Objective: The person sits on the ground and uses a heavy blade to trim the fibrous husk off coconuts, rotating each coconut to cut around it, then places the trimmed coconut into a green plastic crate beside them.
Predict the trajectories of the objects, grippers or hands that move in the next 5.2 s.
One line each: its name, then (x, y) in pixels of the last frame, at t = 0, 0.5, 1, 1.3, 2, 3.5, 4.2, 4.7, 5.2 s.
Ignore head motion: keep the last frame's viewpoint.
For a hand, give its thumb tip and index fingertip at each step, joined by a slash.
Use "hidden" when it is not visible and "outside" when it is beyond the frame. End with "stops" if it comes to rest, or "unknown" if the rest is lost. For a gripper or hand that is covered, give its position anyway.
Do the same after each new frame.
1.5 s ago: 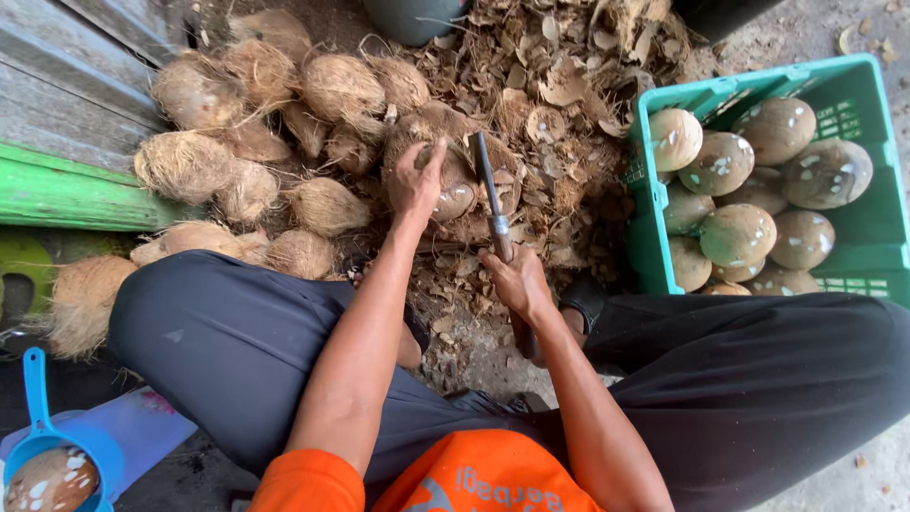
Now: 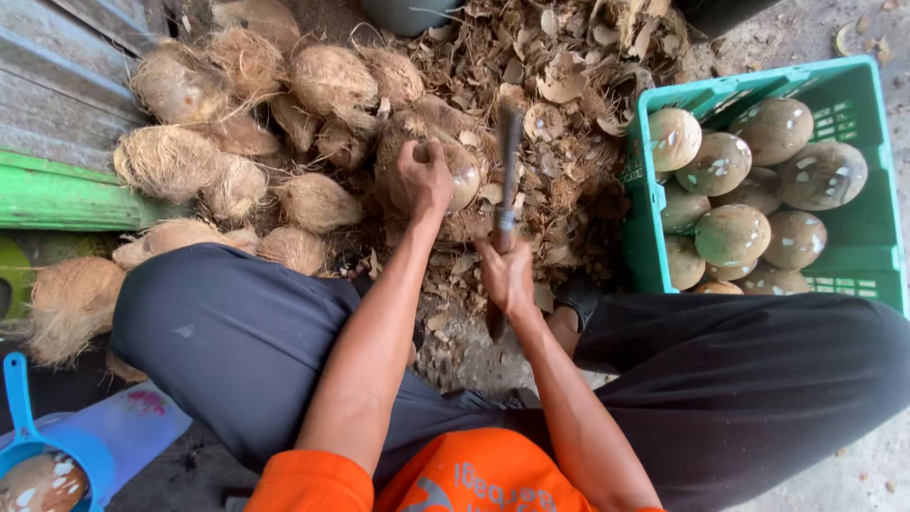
heavy blade with wooden handle: (505, 216) (503, 212) (493, 213) (505, 217) (488, 221) (507, 219) (493, 225) (555, 195) (524, 201)
left hand: (434, 142)/(431, 162) (450, 153)/(412, 122) (429, 137)/(424, 145) (430, 138)/(423, 147) (420, 143)/(400, 148) (442, 139)/(439, 152) (440, 131)/(409, 143) (452, 151)/(423, 141) (429, 136)/(424, 150)
right hand: (482, 239)/(490, 253) (480, 235)/(491, 244) (476, 234)/(491, 256) (485, 221)/(487, 241) (480, 250)/(486, 263) (489, 240)/(500, 265) (479, 256)/(493, 272) (533, 220)/(550, 221) (499, 232)/(511, 252)

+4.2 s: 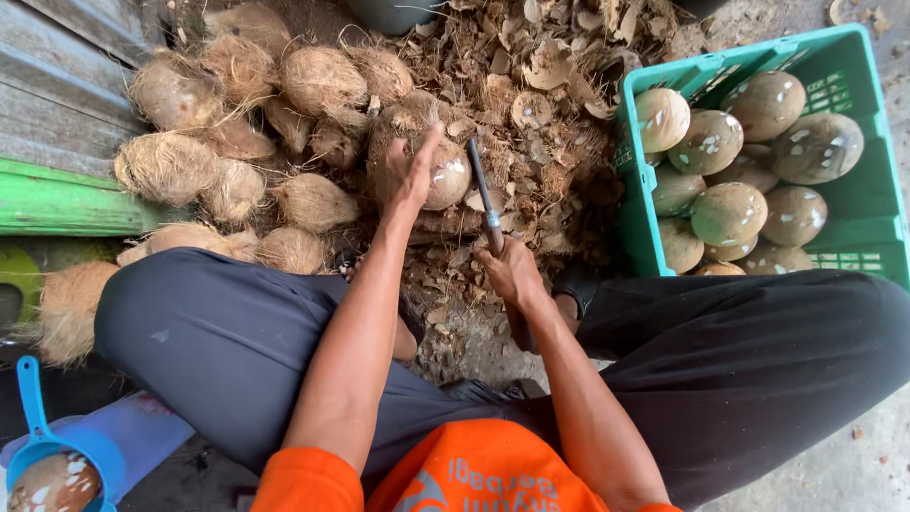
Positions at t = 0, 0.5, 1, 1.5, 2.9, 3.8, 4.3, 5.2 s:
heavy blade with wooden handle: (492, 219) (551, 185) (520, 192) (503, 207) (526, 197) (503, 212) (501, 201) (508, 197)
left hand: (434, 127)/(406, 141) (447, 147)/(419, 139) (424, 133)/(420, 148) (427, 132)/(429, 149) (429, 132)/(429, 158) (434, 128)/(435, 150) (437, 133)/(432, 158) (449, 150)/(422, 149)
right hand: (480, 251)/(494, 266) (530, 211)/(547, 211) (496, 224)/(509, 244) (485, 225)/(488, 233) (498, 217)/(508, 240) (490, 237)/(494, 251) stops

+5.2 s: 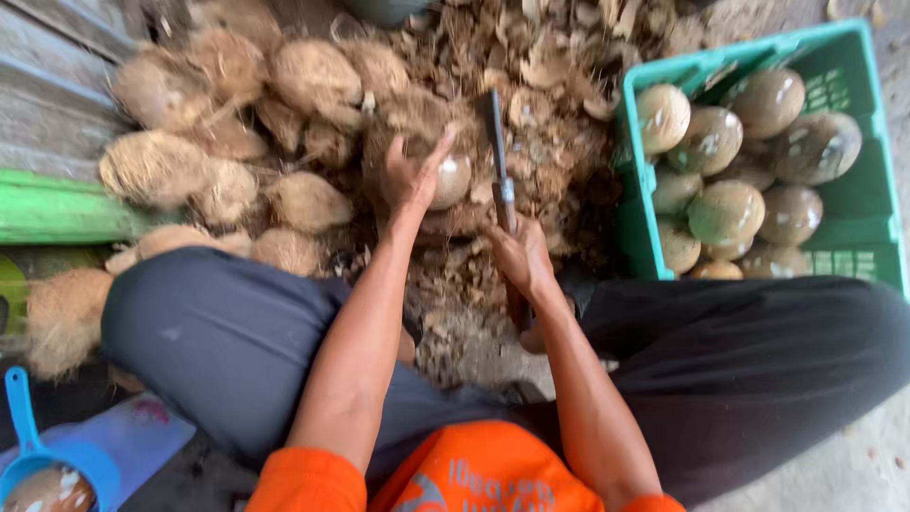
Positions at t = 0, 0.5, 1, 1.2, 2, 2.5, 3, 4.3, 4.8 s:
heavy blade with wooden handle: (505, 191) (489, 204) (491, 204) (494, 203) (533, 191) (498, 204) (508, 195) (491, 207) (499, 213)
left hand: (445, 142)/(417, 141) (433, 137)/(409, 141) (418, 130)/(398, 134) (422, 138)/(394, 148) (427, 121)/(424, 140) (427, 120)/(414, 133) (433, 127)/(427, 155) (436, 130)/(432, 151) (431, 127)/(401, 131)
right hand: (485, 225)/(497, 241) (471, 226)/(486, 249) (477, 233)/(489, 249) (479, 235)/(489, 251) (497, 206)/(503, 237) (482, 232)/(492, 253) (486, 221)/(488, 236) (483, 233)/(488, 251) (481, 238)/(489, 244)

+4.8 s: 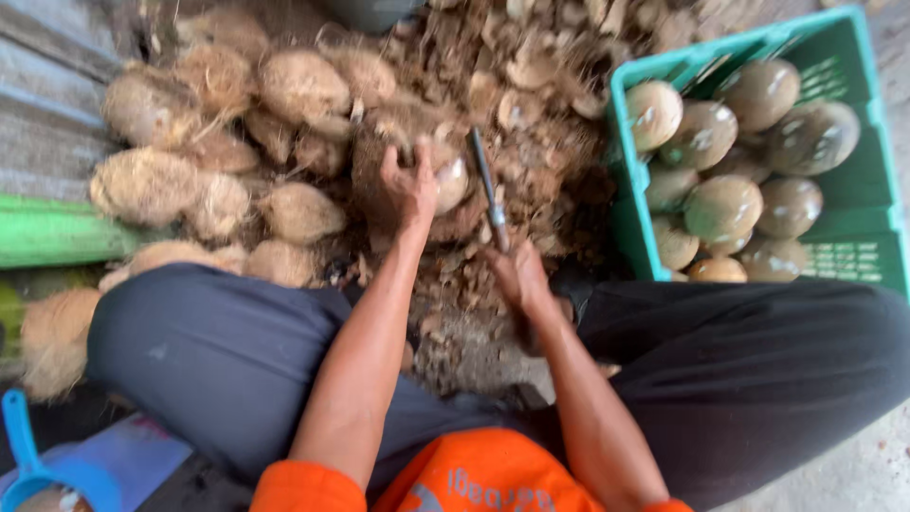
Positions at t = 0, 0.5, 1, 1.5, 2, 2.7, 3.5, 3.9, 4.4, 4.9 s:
heavy blade with wooden handle: (496, 215) (497, 210) (474, 222) (485, 203) (485, 212) (492, 208) (485, 206) (487, 217) (473, 219) (487, 218)
partly trimmed coconut: (432, 175) (435, 170) (419, 169) (432, 153) (434, 159) (432, 162) (431, 171) (431, 173) (415, 178) (421, 180)
left hand: (425, 131)/(396, 136) (420, 135)/(415, 157) (389, 137)/(391, 151) (395, 120)/(412, 140) (405, 120)/(417, 141) (423, 118)/(427, 145) (422, 130)/(428, 152) (418, 134)/(426, 156) (404, 135)/(372, 141) (420, 143)/(404, 155)
right hand: (479, 240)/(487, 247) (478, 232)/(495, 247) (457, 248)/(467, 265) (469, 235)/(481, 250) (467, 241)/(480, 259) (469, 230)/(485, 251) (467, 236)/(482, 254) (468, 248)/(484, 269) (460, 244)/(475, 262) (467, 242)/(479, 260)

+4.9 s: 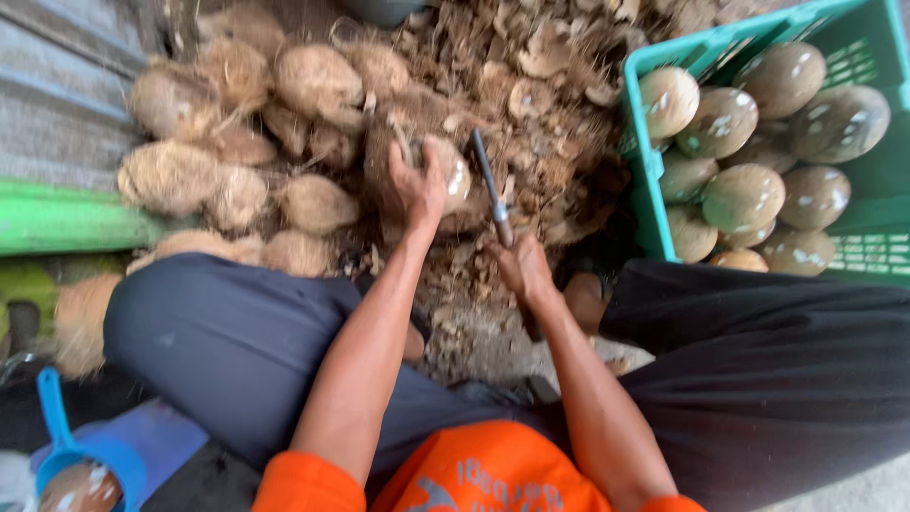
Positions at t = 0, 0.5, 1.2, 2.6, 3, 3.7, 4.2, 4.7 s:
heavy blade with wooden handle: (499, 212) (494, 208) (499, 212) (508, 195) (490, 207) (514, 197) (495, 203) (495, 217)
left hand: (433, 136)/(417, 149) (427, 132)/(410, 145) (431, 142)/(398, 154) (430, 125)/(423, 153) (430, 121)/(425, 156) (434, 129)/(431, 159) (424, 133)/(423, 161) (428, 134)/(429, 154)

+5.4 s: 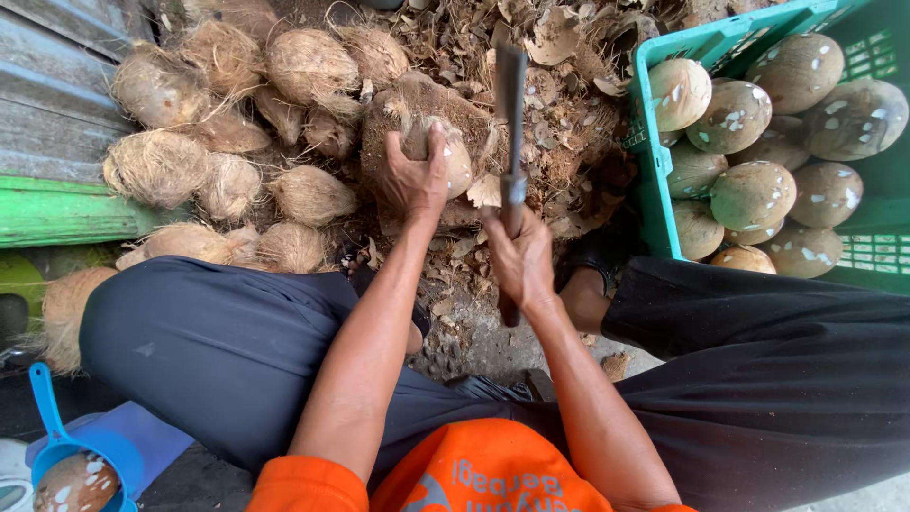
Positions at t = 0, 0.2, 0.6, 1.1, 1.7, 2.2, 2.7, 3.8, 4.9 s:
heavy blade with wooden handle: (513, 189) (488, 206) (522, 195) (499, 203) (497, 191) (509, 192) (487, 197) (503, 198) (482, 203)
partly trimmed coconut: (437, 158) (438, 159) (444, 168) (430, 164) (415, 170) (435, 163) (439, 160) (440, 165) (425, 172)
left hand: (436, 128)/(412, 142) (439, 135)/(416, 147) (443, 150)/(418, 152) (420, 149)/(397, 145) (414, 147)/(389, 141) (424, 133)/(416, 121) (417, 123)/(432, 133) (425, 124)/(431, 138) (410, 140)/(405, 160)
right hand: (490, 213)/(501, 239) (471, 235)/(490, 258) (495, 224)/(506, 250) (491, 237)/(502, 252) (475, 221)/(489, 229) (486, 214)/(501, 239) (475, 228)/(480, 243) (486, 225)/(502, 244) (467, 233)/(487, 252)

